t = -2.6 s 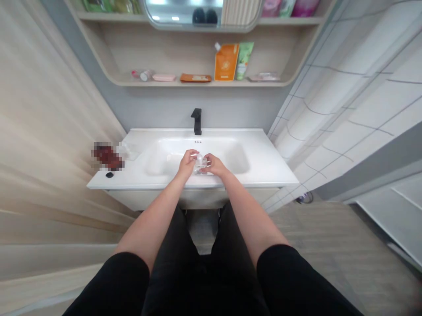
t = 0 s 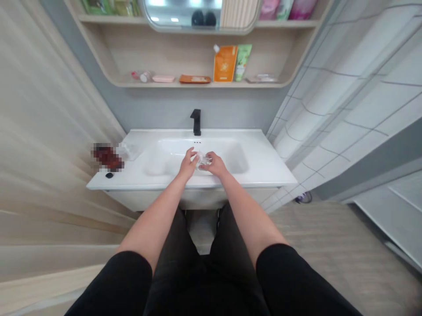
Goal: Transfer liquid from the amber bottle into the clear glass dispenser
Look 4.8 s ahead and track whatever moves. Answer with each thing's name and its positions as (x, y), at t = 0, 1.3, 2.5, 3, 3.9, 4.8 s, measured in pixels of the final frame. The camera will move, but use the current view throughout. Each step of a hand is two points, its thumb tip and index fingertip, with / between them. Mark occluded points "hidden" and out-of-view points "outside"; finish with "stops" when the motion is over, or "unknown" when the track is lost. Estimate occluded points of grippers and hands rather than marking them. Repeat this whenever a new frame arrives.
clear glass dispenser: (204, 162) hidden (261, 148) stops
white pump head: (199, 156) hidden (267, 140) stops
clear glass dispenser: (131, 152) (131, 152) hidden (210, 165) stops
white pump head: (121, 146) (121, 146) hidden (205, 161) stops
left hand: (199, 156)/(195, 148) (202, 164)/(197, 155) (152, 139)/(149, 140) (205, 162)/(206, 160) (204, 159)/(203, 167) (205, 160)/(204, 165)

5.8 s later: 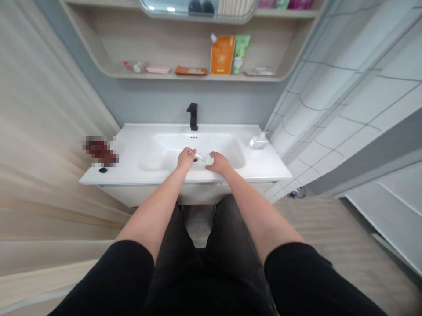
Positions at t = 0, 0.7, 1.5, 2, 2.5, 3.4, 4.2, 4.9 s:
amber bottle: (102, 151) (102, 151) (102, 151) (102, 151) (142, 150) (184, 150) stops
clear glass dispenser: (209, 160) (211, 158) (209, 157) (209, 158) (209, 157) (210, 159) (200, 159) (199, 156)
white pump head: (197, 155) (191, 153) (123, 161) stops
left hand: (194, 150)/(193, 154) (194, 150)/(190, 151) (129, 161)/(122, 164) (105, 154)/(87, 155) unknown
right hand: (207, 167)/(209, 156) (207, 163)/(214, 155) (206, 162)/(212, 158) (206, 163)/(212, 158) (206, 163)/(212, 157) (207, 165)/(212, 157) (200, 163)/(203, 155) (198, 163)/(201, 153)

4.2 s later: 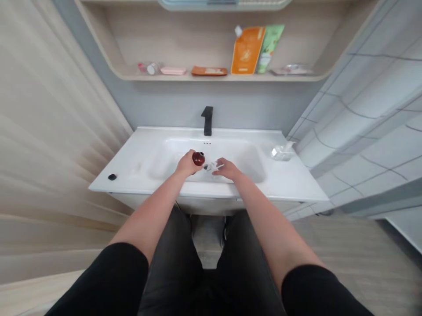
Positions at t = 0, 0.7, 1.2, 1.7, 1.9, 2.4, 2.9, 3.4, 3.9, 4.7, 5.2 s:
left hand: (203, 167)/(198, 156) (202, 166)/(201, 155) (197, 164)/(203, 154) (198, 162)/(206, 154) stops

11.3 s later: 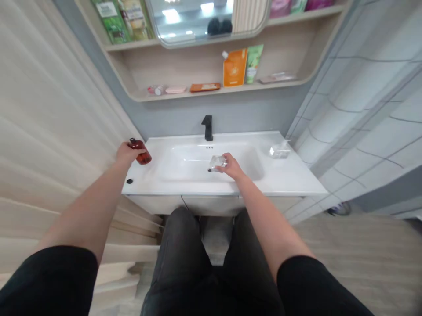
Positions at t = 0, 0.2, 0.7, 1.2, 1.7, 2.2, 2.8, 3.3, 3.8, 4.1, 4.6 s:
white pump head: (148, 174) (148, 174) (157, 169) (165, 164) (201, 159) (199, 158) (208, 159) (210, 161) stops

